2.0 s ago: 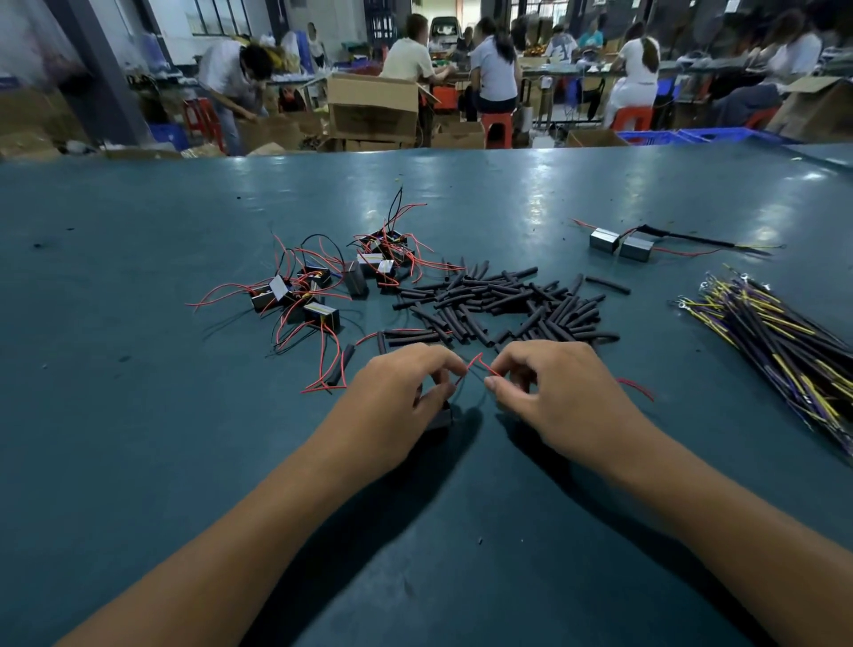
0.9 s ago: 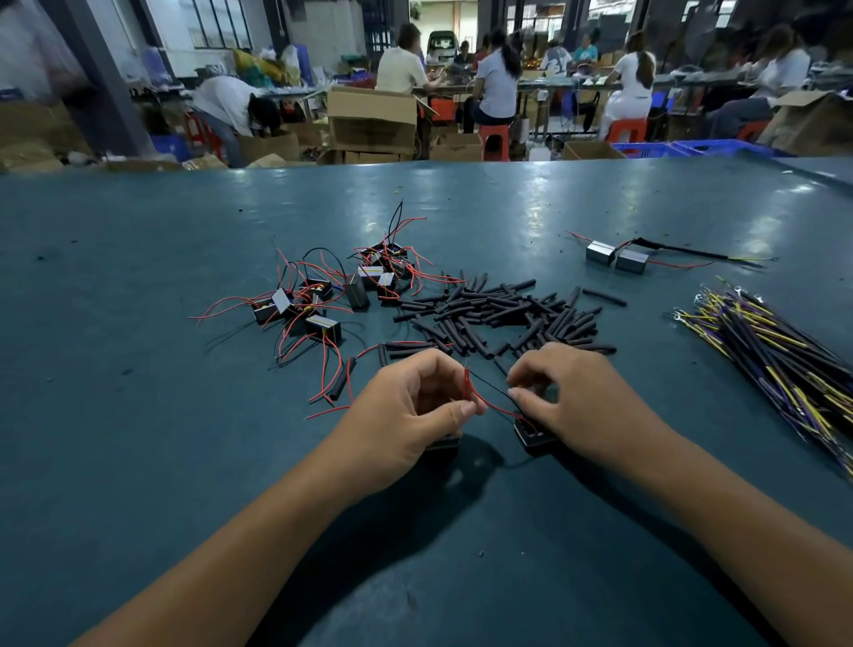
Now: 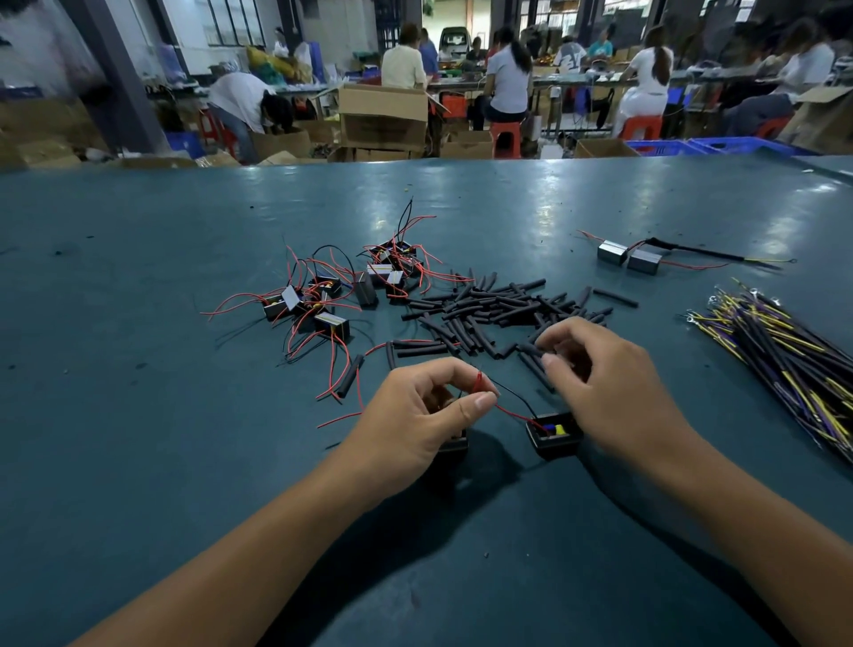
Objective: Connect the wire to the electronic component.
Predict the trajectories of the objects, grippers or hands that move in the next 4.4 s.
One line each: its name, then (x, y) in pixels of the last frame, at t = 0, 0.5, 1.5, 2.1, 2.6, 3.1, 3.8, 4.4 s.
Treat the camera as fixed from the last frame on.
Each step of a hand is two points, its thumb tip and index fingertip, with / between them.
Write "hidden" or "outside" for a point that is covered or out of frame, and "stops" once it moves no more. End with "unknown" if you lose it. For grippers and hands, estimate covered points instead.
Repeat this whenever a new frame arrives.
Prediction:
black electronic module with red and black leads: (554, 434) (557, 444) (537, 455) (533, 458) (534, 460) stops
black heat-shrink sleeve: (560, 347) (529, 346) (527, 350) hidden hidden hidden hidden hidden
left hand: (489, 397)/(490, 400) (486, 394)/(502, 395) (488, 385)/(510, 398) (482, 384)/(510, 397) (488, 388)/(510, 405) (489, 394)/(513, 412) (495, 401)/(518, 418) (496, 401)/(517, 421)
right hand: (545, 357)/(541, 355) (538, 340)/(526, 339) (534, 341)/(523, 344) (546, 350)/(524, 358) (508, 383)/(511, 382) (515, 371)/(515, 394) (508, 389)/(513, 421) (509, 391)/(519, 410)

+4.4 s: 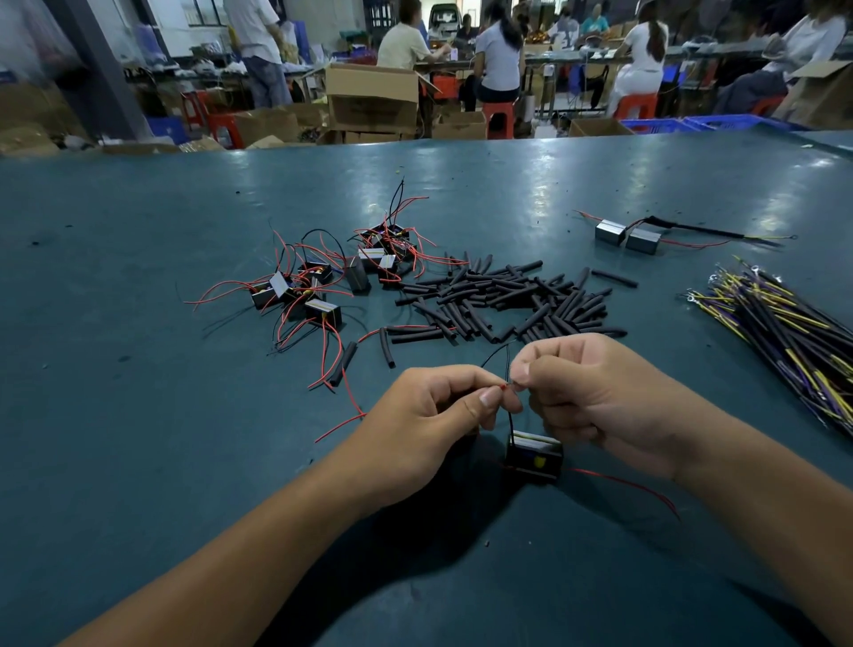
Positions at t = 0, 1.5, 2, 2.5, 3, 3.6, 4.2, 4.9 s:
black electronic module with red and black leads: hidden (465, 447) (452, 419) (453, 415) stops
black electronic module with red and black leads: (534, 456) (514, 469) (501, 488) (501, 488) (494, 491) stops
black heat-shrink sleeve: hidden (557, 397) (558, 410) (556, 408) (553, 406) (548, 420) hidden hidden
left hand: (495, 388)/(518, 409) (499, 386)/(504, 414) (488, 393)/(492, 403) (491, 390)/(497, 402) (482, 385)/(489, 394) (489, 382)/(487, 395) (485, 388)/(492, 397) (488, 387)/(495, 396)
right hand: (509, 378)/(520, 397) (519, 388)/(521, 404) (521, 395)/(520, 415) (513, 397)/(519, 410) (519, 387)/(518, 411) (509, 399)/(516, 416) (518, 381)/(514, 406) (514, 392)/(516, 406)

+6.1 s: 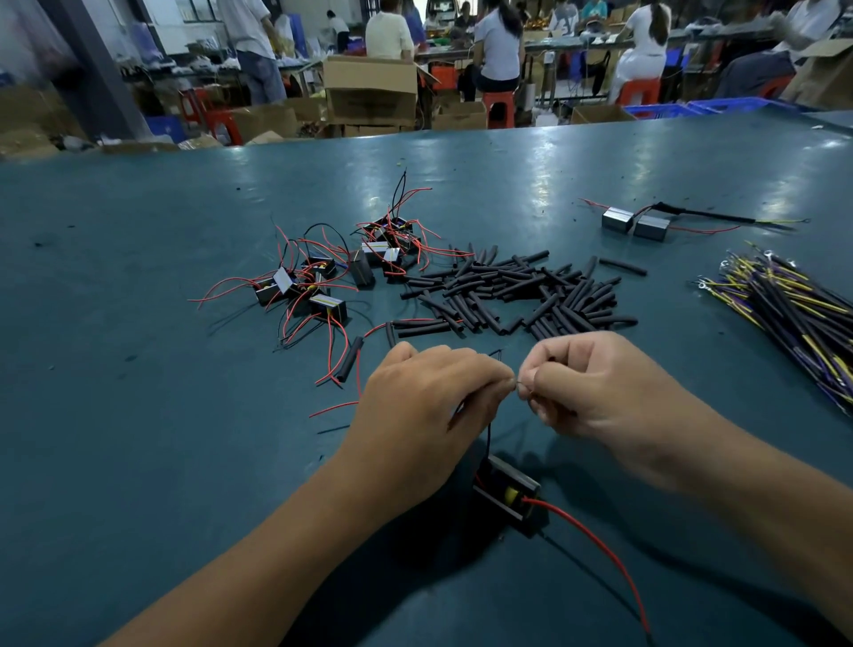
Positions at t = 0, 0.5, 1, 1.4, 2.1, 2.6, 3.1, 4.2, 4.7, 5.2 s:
black electronic module with red and black leads: hidden hidden hidden (462, 454) (458, 452) (456, 453) (457, 449) (456, 451) (472, 448) (487, 452)
black heat-shrink sleeve: hidden (573, 395) (573, 382) (573, 372) (581, 364) (587, 359) (592, 354) (550, 337) (531, 335) (522, 351)
left hand: (505, 373)/(502, 386) (503, 388)/(507, 401) (508, 387)/(508, 400) (501, 381)/(514, 410) (497, 373)/(513, 399) (499, 376)/(513, 403) (486, 366)/(506, 383) (488, 369)/(507, 383) (495, 387)/(509, 361) (519, 425)/(508, 369)
right hand: (515, 380)/(527, 405) (530, 376)/(533, 405) (529, 399)/(534, 411) (524, 375)/(522, 387) (532, 357)/(531, 364) (525, 350)/(524, 373) (576, 276)/(574, 344) (568, 288)/(537, 326) (525, 337)/(512, 338) (515, 356)/(500, 367)

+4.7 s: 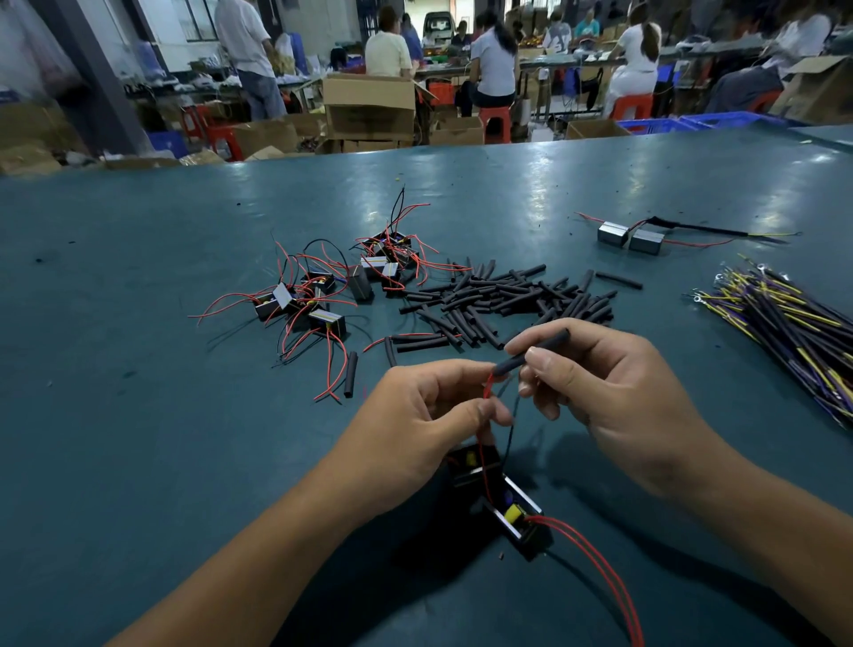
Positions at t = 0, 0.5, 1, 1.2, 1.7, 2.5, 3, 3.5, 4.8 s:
black electronic module with red and black leads: (473, 466) (488, 469) (494, 458) (484, 452) (478, 455) (480, 469) (473, 470) (461, 457) (475, 474)
black electronic module with red and black leads: (517, 515) (514, 513) (519, 516) (525, 512) (523, 512) (525, 514) (524, 469) (515, 467) (543, 474)
black heat-shrink sleeve: (530, 352) (522, 368) (524, 375) (530, 375) (527, 387) (521, 397) (470, 392) (468, 379) (499, 415)
left hand: (495, 403)/(509, 378) (520, 442)/(508, 385) (507, 476)/(495, 441) (532, 471)/(510, 428) (525, 472)/(505, 441) (495, 441)/(478, 423) (483, 471)/(476, 451) (481, 397)/(465, 390) (507, 435)/(496, 425)
right hand: (524, 354)/(512, 355) (515, 373)/(500, 384) (517, 367)/(505, 387) (516, 368)/(505, 390) (514, 396)/(511, 403) (498, 531)/(540, 472) (529, 481)/(528, 454) (483, 443)/(499, 444) (495, 383)/(502, 395)

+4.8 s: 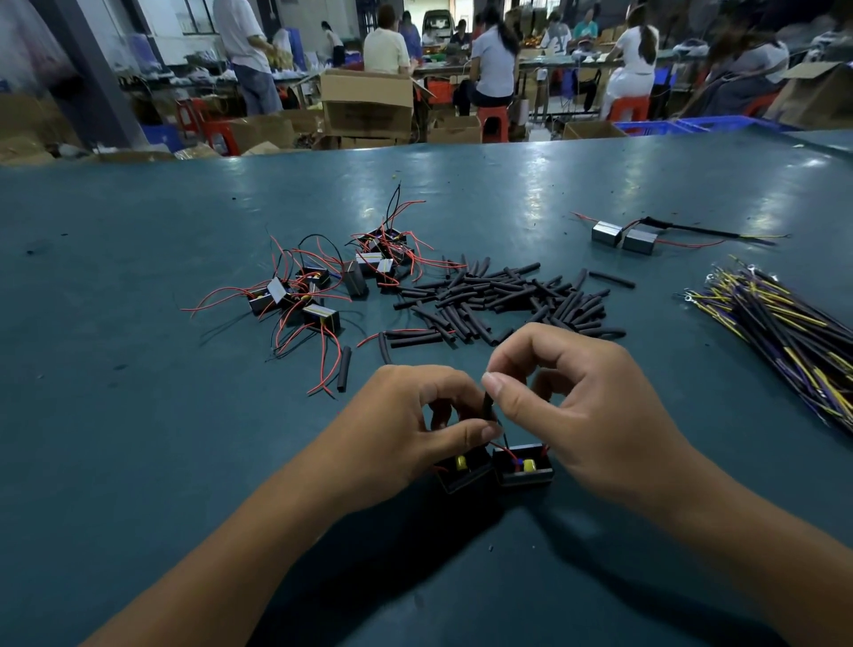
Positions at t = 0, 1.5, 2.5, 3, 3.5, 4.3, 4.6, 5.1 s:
black heat-shrink sleeve: (488, 410) (483, 425) (481, 415) (480, 414) (482, 416) (484, 419) (485, 418) (484, 432)
black heat-shrink sleeve: hidden hidden hidden (588, 328) (546, 319) (544, 322) (543, 322) (515, 349)
left hand: (496, 430)/(485, 420) (486, 387)/(496, 379) (478, 374)/(504, 371) (476, 373)/(504, 371) (481, 374)/(506, 372) (487, 375)/(513, 379) (489, 373)/(515, 377) (495, 388)/(518, 386)
right hand: (485, 378)/(491, 389) (491, 377)/(493, 383) (576, 357)/(594, 368) (582, 318)/(555, 323) (535, 333)/(537, 296) (528, 327)/(518, 327) (530, 329)/(522, 327) (505, 353)/(499, 351)

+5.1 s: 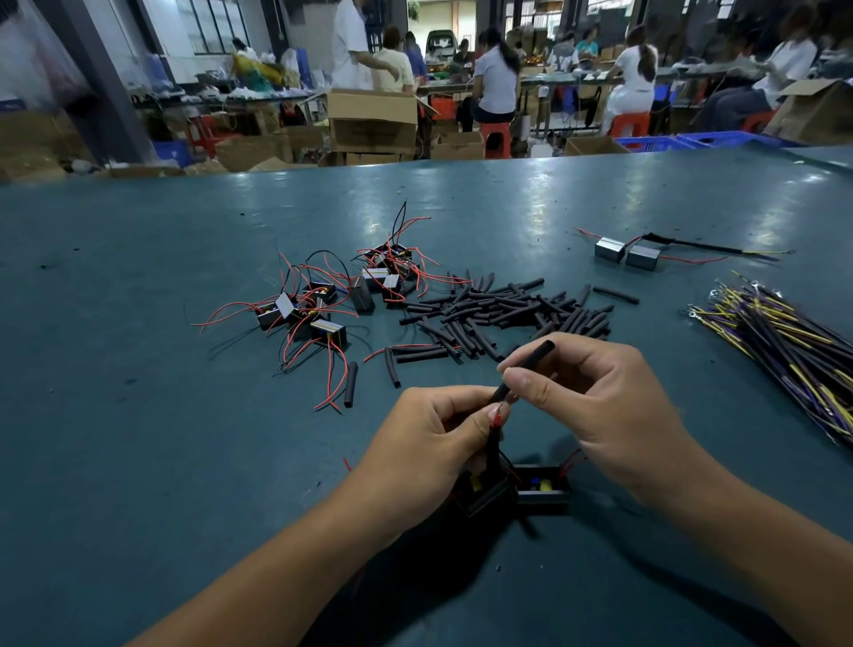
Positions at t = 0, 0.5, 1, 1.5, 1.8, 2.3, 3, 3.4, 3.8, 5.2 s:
black electronic module with red and black leads: (485, 492) (489, 493) (495, 493) (490, 498) (495, 503) (497, 503) (501, 506) (499, 504) (494, 503) (499, 486)
black electronic module with red and black leads: (541, 488) (541, 488) (541, 488) (541, 488) (564, 508) (564, 509) (563, 505) (559, 504) (552, 500) (552, 495)
black heat-shrink sleeve: (492, 452) (498, 439) (503, 442) (502, 449) (504, 457) (518, 445) (533, 436) (528, 437) (520, 444) (497, 429)
black heat-shrink sleeve: (522, 371) (512, 395) (519, 396) (518, 411) (519, 418) (524, 417) (531, 416) (531, 414) (529, 418) (515, 406)
left hand: (502, 408)/(526, 406) (494, 402)/(504, 393) (516, 410)/(516, 404) (513, 423)/(523, 428) (515, 434)/(519, 442) (505, 436)/(525, 439) (536, 463)/(522, 447) (540, 457)/(522, 452) (533, 458)/(511, 458) (526, 460)/(500, 446)
right hand: (513, 375)/(507, 372) (488, 416)/(497, 424) (519, 406)/(527, 398) (532, 372)/(535, 386) (524, 372)/(536, 380) (514, 453)/(522, 446) (537, 422)/(552, 420) (541, 417)/(555, 423) (577, 369)/(581, 373) (704, 343)/(737, 328)

